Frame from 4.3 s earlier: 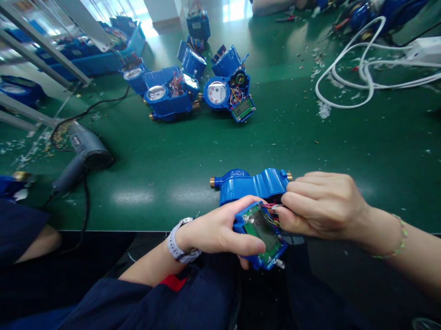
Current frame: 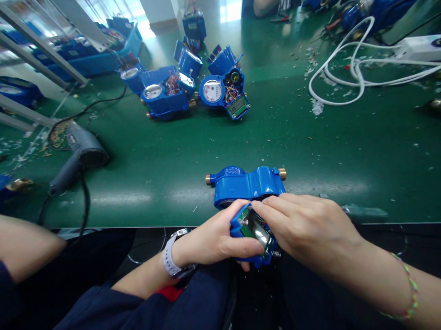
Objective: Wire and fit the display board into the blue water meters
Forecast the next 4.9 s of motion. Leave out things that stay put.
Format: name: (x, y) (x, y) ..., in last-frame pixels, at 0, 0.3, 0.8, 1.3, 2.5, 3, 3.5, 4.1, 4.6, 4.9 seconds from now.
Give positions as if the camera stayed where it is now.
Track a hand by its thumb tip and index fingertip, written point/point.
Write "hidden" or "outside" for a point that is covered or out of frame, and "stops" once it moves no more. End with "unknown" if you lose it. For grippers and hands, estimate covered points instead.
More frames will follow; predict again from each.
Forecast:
LCD display board in blue holder: (254, 234) (254, 235) (254, 233) (254, 234) (261, 212) (268, 212) (273, 214) (268, 215) stops
green-handled screwdriver: (355, 211) (352, 209) (366, 218) (368, 218) (334, 165) stops
left hand: (268, 250)/(261, 218) (266, 251)/(262, 217) (267, 252)/(264, 215) (267, 253)/(262, 219) (265, 230)/(261, 187) (263, 220)/(262, 184) (148, 173)/(177, 182) (258, 212)/(264, 192) (253, 209)/(263, 192) (259, 210)/(260, 199)
right hand: (275, 209)/(259, 212) (273, 207)/(258, 211) (279, 214)/(257, 210) (276, 214)/(256, 211) (312, 181)/(309, 175) (271, 239)/(281, 193) (282, 238)/(279, 200) (275, 232)/(289, 203) (274, 234)/(292, 205) (277, 234)/(293, 206)

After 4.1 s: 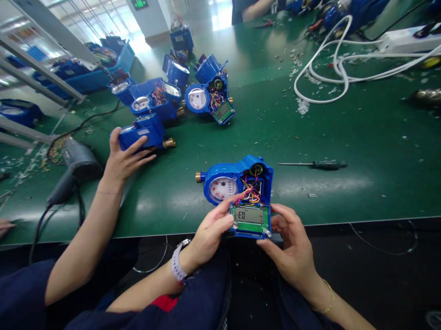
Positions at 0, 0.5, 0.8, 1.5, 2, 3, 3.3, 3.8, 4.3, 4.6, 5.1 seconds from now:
blue water meter body: (237, 182) (237, 182) (237, 182) (237, 182) (237, 182) (229, 166) (229, 164) stops
LCD display board in blue holder: (250, 219) (250, 219) (252, 220) (251, 219) (263, 208) (253, 153) (208, 144) (219, 140) (230, 141) (250, 129) (251, 145)
left hand: (238, 217)/(247, 196) (234, 214)/(245, 195) (241, 214)/(245, 202) (231, 204)/(247, 203) (215, 200)/(222, 189) (218, 168)/(218, 143) (219, 173)/(217, 143) (208, 148)/(215, 133) (226, 121)/(240, 107) (231, 111)/(236, 101) (245, 166)/(246, 108)
right hand: (259, 236)/(271, 206) (259, 237)/(274, 207) (262, 237)/(275, 208) (263, 236)/(277, 203) (277, 220)/(284, 193) (261, 132)/(256, 126) (242, 129)/(244, 120) (235, 172)/(224, 157) (246, 132)/(239, 102) (255, 117)/(268, 96) (268, 150)/(271, 142)

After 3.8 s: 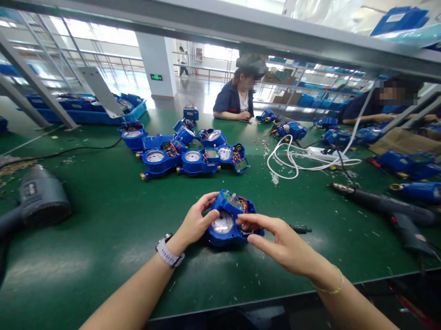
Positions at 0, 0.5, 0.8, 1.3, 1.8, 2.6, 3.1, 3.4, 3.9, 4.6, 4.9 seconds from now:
LCD display board in blue holder: (230, 204) (240, 207) (253, 199) (256, 214) (253, 216) (252, 220) (253, 220) (255, 223) (253, 222) (253, 212) (249, 216)
left hand: (221, 210)/(220, 194) (242, 195)/(246, 183) (241, 184)/(242, 177) (251, 230)/(251, 185) (241, 228)/(255, 190) (237, 227)/(257, 197) (243, 235)/(255, 199) (239, 235)/(255, 203) (250, 247)/(253, 201) (250, 228)/(247, 196) (245, 230)/(249, 198)
right hand: (248, 238)/(236, 221) (254, 204)/(247, 180) (260, 195)/(262, 178) (273, 223)/(268, 211) (274, 238)/(265, 218) (272, 248)/(263, 221) (278, 245)/(264, 217) (273, 230)/(273, 210) (257, 236)/(259, 206) (263, 219)/(259, 199) (260, 228)/(259, 207)

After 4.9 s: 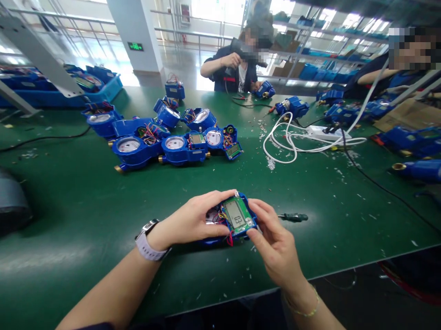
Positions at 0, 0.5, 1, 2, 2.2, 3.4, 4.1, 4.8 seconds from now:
blue water meter body: (219, 229) (219, 229) (219, 229) (222, 247) (225, 279) (221, 324) (220, 319) outside
LCD display board in blue holder: (237, 214) (240, 215) (239, 214) (252, 236) (253, 257) (243, 286) (242, 277) outside
left hand: (231, 231)/(237, 193) (231, 231)/(237, 192) (230, 226)/(236, 193) (235, 225)/(231, 200) (237, 253)/(236, 226) (224, 280)/(224, 248) (223, 274)/(222, 241) outside/(286, 256)
right hand: (249, 228)/(249, 205) (252, 230)/(255, 208) (250, 229)/(250, 210) (260, 248)/(245, 238) (265, 270)/(249, 249) (256, 296)/(242, 262) outside/(235, 281) outside/(290, 327)

